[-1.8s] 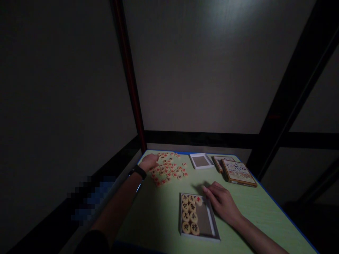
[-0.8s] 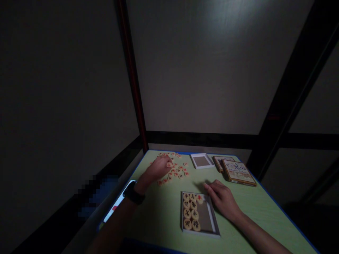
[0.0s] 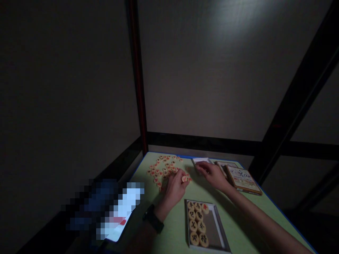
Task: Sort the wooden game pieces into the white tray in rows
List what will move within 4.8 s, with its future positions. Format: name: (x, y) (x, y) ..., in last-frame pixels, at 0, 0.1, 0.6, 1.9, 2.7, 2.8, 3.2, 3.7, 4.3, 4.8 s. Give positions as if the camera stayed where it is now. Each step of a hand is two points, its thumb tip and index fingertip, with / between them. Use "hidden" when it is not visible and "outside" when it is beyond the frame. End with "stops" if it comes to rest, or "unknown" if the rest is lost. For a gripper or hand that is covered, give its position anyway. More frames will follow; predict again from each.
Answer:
round wooden piece, red character: (184, 179) (184, 179) (183, 180) (193, 179) hidden hidden hidden hidden (213, 210) (213, 210)
round wooden piece, red character: hidden hidden (179, 154) (196, 178) (209, 206) (210, 205) hidden hidden hidden hidden
left hand: (186, 182)/(187, 178) (186, 182)/(187, 178) (187, 177)/(187, 178) (194, 175)/(194, 174) (203, 214)/(205, 206) (203, 215)/(204, 208) (202, 215)/(204, 207) (203, 212)/(205, 206) (206, 217)/(207, 206) (212, 208)/(205, 207)
right hand: (197, 167)/(194, 167) (191, 163)/(188, 162) (181, 157)/(177, 157) (197, 183)/(192, 182) (212, 213)/(207, 211) (214, 212)/(208, 212) (215, 212)/(213, 214) (214, 210)/(209, 209) (209, 186)/(203, 182) (179, 170)/(176, 170)

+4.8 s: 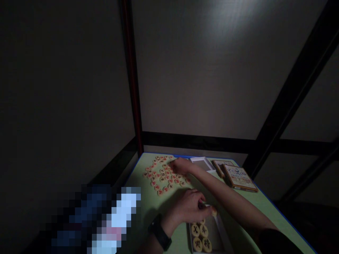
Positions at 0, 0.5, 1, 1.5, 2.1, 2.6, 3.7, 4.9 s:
round wooden piece, red character: (172, 166) (183, 171) (193, 188) (208, 214) (208, 217) (208, 218) stops
left hand: (213, 210)/(205, 208) (207, 202)/(205, 211) (199, 194)/(201, 204) (197, 196)/(200, 203) (200, 198)/(202, 205) (200, 198)/(202, 206) (199, 196)/(202, 205) (161, 195)/(162, 198)
right hand: (176, 171)/(173, 171) (184, 174)/(184, 176) unknown

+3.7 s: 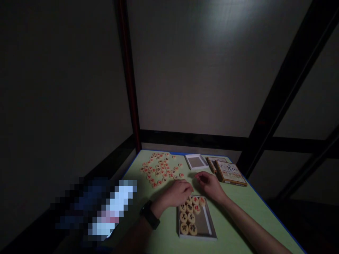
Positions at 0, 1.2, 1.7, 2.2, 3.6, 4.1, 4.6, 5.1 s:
round wooden piece, red character: hidden hidden hidden hidden (169, 157) (204, 208) (204, 206) (203, 209)
round wooden piece, red character: (181, 176) (181, 176) (181, 176) (181, 176) (185, 171) (189, 169) (189, 169) (194, 173)
left hand: (190, 187)/(192, 196) (155, 187)/(156, 190) (154, 186)/(154, 189) (153, 185)/(154, 186) (166, 162)/(168, 162) (205, 208)/(201, 208) (203, 209)/(205, 207) (194, 193)/(193, 193)
right hand: (197, 179)/(194, 178) (200, 178)/(194, 178) (198, 178)/(193, 177) (193, 178)/(187, 174) (183, 171)/(182, 171) (185, 168)/(185, 169) (184, 169)/(185, 170) (189, 175)/(190, 174)

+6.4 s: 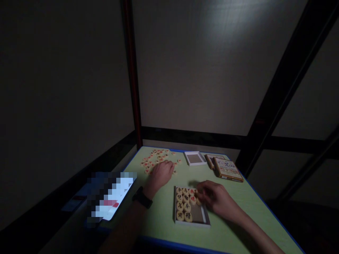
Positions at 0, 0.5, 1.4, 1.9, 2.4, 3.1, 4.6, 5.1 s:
round wooden piece, red character: hidden (169, 166) (172, 163) hidden hidden (181, 167) (184, 174) (193, 205)
round wooden piece, red character: (179, 162) (177, 159) (175, 160) (184, 168) (186, 170) (186, 167) (187, 175) (193, 208)
right hand: (200, 192)/(195, 189) (181, 161)/(177, 163) (177, 164)/(174, 162) (183, 173)/(182, 171) (183, 173)/(180, 168) (186, 169)/(183, 166) (187, 178)/(182, 175) (202, 215)/(192, 209)

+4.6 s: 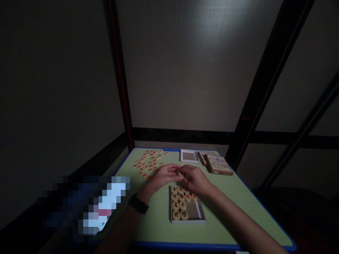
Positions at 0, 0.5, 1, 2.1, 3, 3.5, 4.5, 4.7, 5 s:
round wooden piece, red character: (179, 174) (189, 203) (190, 204) stops
round wooden piece, red character: (181, 174) (189, 206) (190, 207) hidden hidden hidden hidden hidden hidden
left hand: (184, 179)/(181, 169) (184, 171)/(181, 171) (184, 175)/(181, 174) (183, 175)/(181, 175) (144, 183)/(148, 173) (141, 183)/(147, 174) (140, 176)/(145, 176) (143, 175)/(148, 176) (145, 176)/(150, 178)
right hand: (182, 177)/(176, 174) (197, 212)/(188, 207) (197, 211)/(189, 206) (197, 211)/(188, 204) (196, 183)/(195, 184) (193, 190)/(193, 192) (196, 185)/(193, 187) stops

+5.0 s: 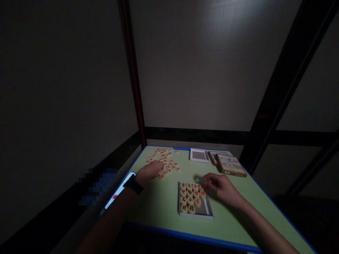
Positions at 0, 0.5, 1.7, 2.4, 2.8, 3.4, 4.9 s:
round wooden piece, red character: hidden (161, 164) (209, 171) (205, 204) (205, 204) hidden hidden
round wooden piece, red character: (161, 166) (161, 166) (193, 169) (195, 172) (196, 172) (196, 174) (204, 201)
left hand: (156, 171)/(161, 173) (157, 168)/(163, 168) (198, 175)/(195, 168) (198, 177)/(197, 171) (198, 178)/(198, 172) (199, 181)/(200, 174) (197, 170)/(194, 168)
right hand: (205, 183)/(203, 185) (205, 180)/(202, 182) (207, 173)/(204, 169) (206, 211)/(207, 205) (209, 211)/(206, 205) (209, 205)/(203, 199) (208, 203)/(203, 202)

